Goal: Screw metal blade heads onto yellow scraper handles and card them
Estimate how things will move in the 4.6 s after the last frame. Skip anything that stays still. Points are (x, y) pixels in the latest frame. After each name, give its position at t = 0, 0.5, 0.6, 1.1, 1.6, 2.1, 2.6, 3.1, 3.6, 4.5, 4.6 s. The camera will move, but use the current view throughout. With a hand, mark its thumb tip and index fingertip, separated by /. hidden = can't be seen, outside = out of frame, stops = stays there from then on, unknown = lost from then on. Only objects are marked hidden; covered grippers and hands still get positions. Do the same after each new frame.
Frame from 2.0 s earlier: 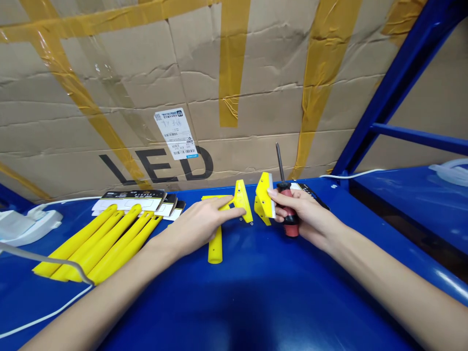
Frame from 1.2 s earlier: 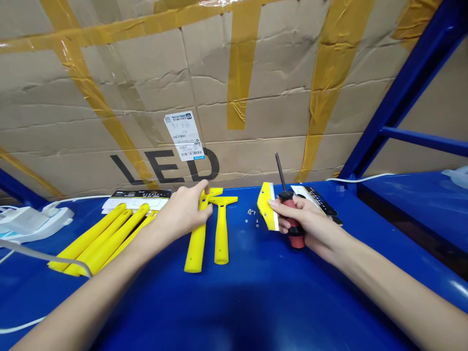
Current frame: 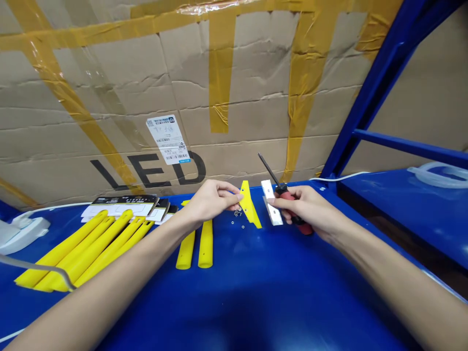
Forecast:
red and black screwdriver: (288, 198) (281, 194) (280, 194) (274, 199) (297, 194) (298, 196) (283, 199) (284, 198) (266, 207) (262, 215) (254, 217)
yellow clamp plate: (246, 200) (254, 210) (255, 211) (255, 212) (256, 212) hidden hidden hidden (254, 211) stops
metal scraper blade: (271, 202) (276, 207) (275, 207) (269, 209) (271, 209) (274, 215) (273, 212) (274, 213) hidden hidden hidden
left hand: (245, 197)/(245, 197) (251, 206)/(253, 200) (251, 206)/(252, 201) (260, 211)/(261, 204) (269, 214)/(263, 201) (282, 226)/(275, 215) (277, 224)/(271, 213) (277, 223)/(274, 208) (232, 225)/(233, 224) (240, 239)/(240, 222) (230, 234)/(232, 224)
right hand: (261, 201)/(291, 207) (276, 206)/(284, 206) (276, 205)/(283, 206) (277, 205)/(281, 209) (292, 204)/(290, 194) (294, 208)/(289, 196) (278, 211)/(270, 199) (275, 208)/(269, 196) (257, 222)/(256, 214) (250, 227)/(245, 210) (242, 229)/(242, 209)

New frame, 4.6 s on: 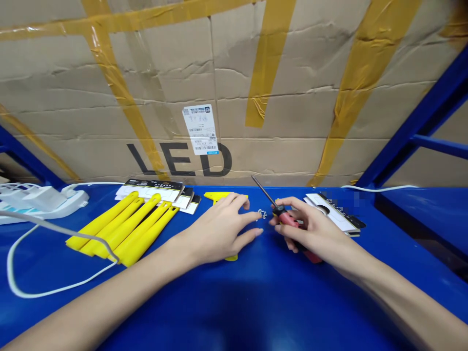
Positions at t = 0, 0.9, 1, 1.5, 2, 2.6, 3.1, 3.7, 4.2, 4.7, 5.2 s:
red and black screwdriver: (285, 217) (211, 214) (217, 212) (267, 197) (318, 207) (325, 206) (374, 191) (357, 191) (409, 178) (353, 195) (322, 204)
yellow scraper handle: (139, 231) (133, 215) (133, 217) (172, 213) (239, 204) (253, 207) (289, 186) (298, 170) (342, 150) (294, 194) (237, 219)
black and white packaging card: (166, 194) (157, 193) (158, 190) (226, 189) (278, 199) (272, 210) (238, 194) (276, 205) (350, 211) stops
yellow clamp plate: hidden hidden hidden hidden hidden (300, 209) (338, 189) (325, 181) (368, 165) (322, 196) (265, 185)
metal scraper blade: hidden hidden hidden hidden hidden (310, 207) (347, 185) (336, 178) (382, 164) (330, 193) (269, 180)
left hand: (259, 231)/(259, 221) (132, 211)/(153, 198) (133, 210)/(154, 196) (202, 208)/(213, 200) (251, 207)/(269, 201) (259, 243)/(273, 200) (237, 211)/(237, 183) (275, 225)/(264, 198) (357, 227)/(337, 200) (291, 201)/(290, 191) (265, 215)/(267, 182)
right hand: (272, 227)/(270, 208) (192, 219)/(200, 213) (196, 215)/(204, 212) (240, 201)/(275, 210) (294, 225)/(301, 220) (300, 218)/(329, 228) (342, 196)/(350, 200) (326, 182)/(344, 195) (364, 169)/(377, 178) (326, 202)/(359, 212) (321, 217)/(316, 201)

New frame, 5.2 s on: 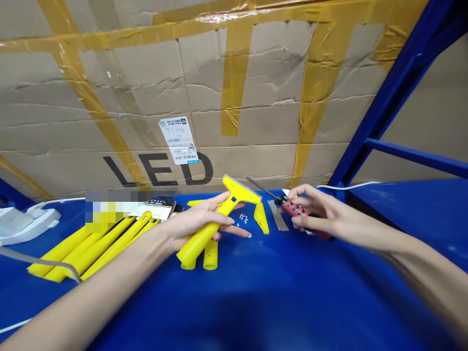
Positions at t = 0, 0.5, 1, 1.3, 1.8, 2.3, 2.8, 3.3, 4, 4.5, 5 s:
red and black screwdriver: (290, 207) (301, 214) (298, 214) (297, 215) (297, 209) (302, 207) (297, 207) (296, 208) (302, 208) (301, 208) (302, 202)
yellow scraper handle: (209, 227) (204, 229) (206, 229) (211, 238) (213, 240) (215, 240) (214, 243) (214, 244) (211, 244) (211, 244) (213, 249)
yellow clamp plate: (240, 192) (236, 198) (237, 197) (237, 199) (237, 199) (238, 198) (237, 200) (237, 202) (240, 205) (240, 207) (241, 210)
left hand: (239, 221)/(243, 188) (229, 216)/(230, 192) (231, 217)/(233, 192) (237, 221)/(235, 192) (238, 222)/(235, 192) (241, 222)/(236, 191) (242, 221)/(237, 192) (239, 223)/(238, 195) (237, 224)/(238, 198) (236, 224)/(235, 199) (240, 227)/(238, 202)
right hand: (289, 219)/(287, 204) (304, 215)/(296, 208) (302, 218)/(294, 209) (303, 200)/(303, 195) (315, 198)/(308, 200) (321, 193)/(322, 189) (317, 195)/(312, 186) (314, 201)/(317, 185) (313, 201)/(319, 186) (310, 200)/(315, 194) (315, 199)/(321, 191)

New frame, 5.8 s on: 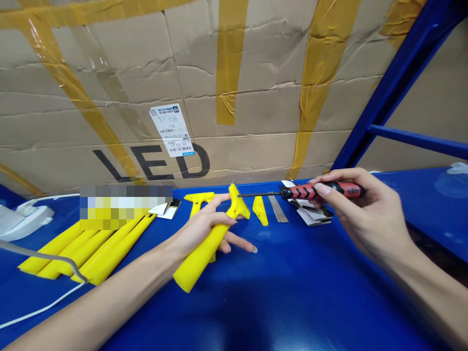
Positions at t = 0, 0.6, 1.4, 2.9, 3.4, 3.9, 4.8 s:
red and black screwdriver: (301, 192) (300, 193) (292, 187) (300, 190) (300, 188) (304, 188) (306, 187)
yellow scraper handle: (209, 242) (209, 242) (209, 249) (219, 253) (218, 255) (218, 253) (217, 251)
yellow clamp plate: (238, 202) (238, 202) (227, 197) (233, 201) stops
left hand: (236, 219)/(236, 193) (238, 219)/(236, 193) (236, 217)/(229, 189) (244, 220)/(235, 199) stops
right hand: (315, 187)/(321, 180) (314, 187)/(321, 181) (307, 181)/(305, 180) (320, 178)/(311, 170) (318, 184)/(317, 168) (323, 183)/(325, 164) (322, 180)/(328, 161)

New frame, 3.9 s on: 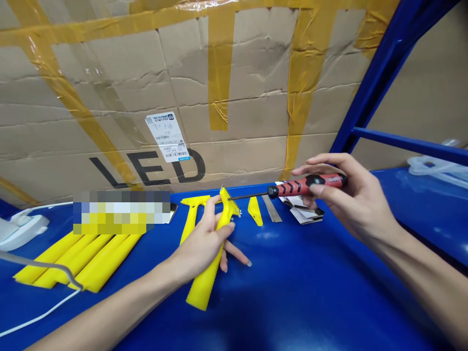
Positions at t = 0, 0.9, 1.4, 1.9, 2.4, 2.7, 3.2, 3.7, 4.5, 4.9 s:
red and black screwdriver: (291, 188) (293, 187) (299, 185) (300, 181) (285, 180) (278, 198) (279, 192) (276, 198) (291, 194) (282, 189)
yellow scraper handle: (213, 253) (212, 252) (211, 249) (209, 212) (206, 211) (207, 205) (169, 227) (174, 234) (185, 215) (185, 215)
yellow clamp plate: (230, 203) (231, 203) (233, 200) (239, 196) (235, 197) (242, 200) (254, 194) (252, 204) (261, 196) (255, 206)
metal scraper blade: hidden hidden hidden hidden (241, 194) (249, 198) (262, 193) (260, 202) (270, 196) (275, 203)
left hand: (238, 219)/(224, 195) (240, 220)/(226, 195) (238, 215)/(231, 196) (226, 215)/(241, 203) (221, 215)/(238, 206) (223, 219)/(241, 209) (189, 198)/(193, 183) (186, 207)/(188, 201) (257, 193)/(258, 195) (256, 201)/(256, 197)
right hand: (308, 183)/(309, 165) (306, 180)/(311, 162) (312, 173)/(320, 163) (311, 171)/(324, 173) (297, 185)/(303, 177) (254, 196)/(260, 202) (251, 192)/(262, 197) (249, 202)/(260, 206) (262, 196)/(269, 199) (273, 198)/(275, 198)

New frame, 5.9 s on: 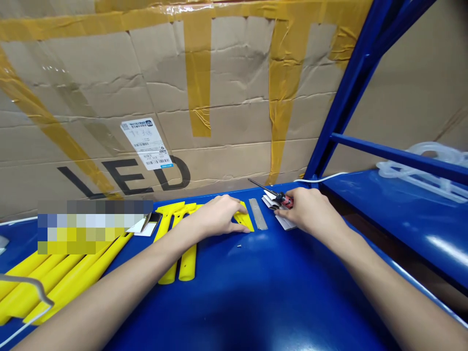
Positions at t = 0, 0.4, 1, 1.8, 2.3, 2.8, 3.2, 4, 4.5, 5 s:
red and black screwdriver: (282, 200) (276, 197) (265, 204) (261, 208) (262, 206) (258, 210) (251, 216) (250, 218) (166, 230) (146, 229)
small silver screw: (239, 246) (239, 246) (224, 223) (217, 227) hidden hidden hidden hidden hidden hidden
left hand: (251, 232)/(248, 215) (248, 227)/(246, 211) (223, 220)/(221, 226) (197, 222)/(205, 227) (210, 221)/(214, 226) (190, 214)/(196, 209) (191, 260)/(201, 232) (187, 256)/(199, 230) (127, 253)/(131, 260) (97, 245)/(95, 252)
right hand: (278, 210)/(285, 209) (264, 202)/(274, 210) (253, 211)/(259, 217) (249, 216)/(260, 221) (250, 215)/(264, 218) (244, 221)/(252, 223) (233, 222)/(240, 227) (231, 226)/(238, 228) (141, 245)/(159, 241) (121, 238)/(140, 239)

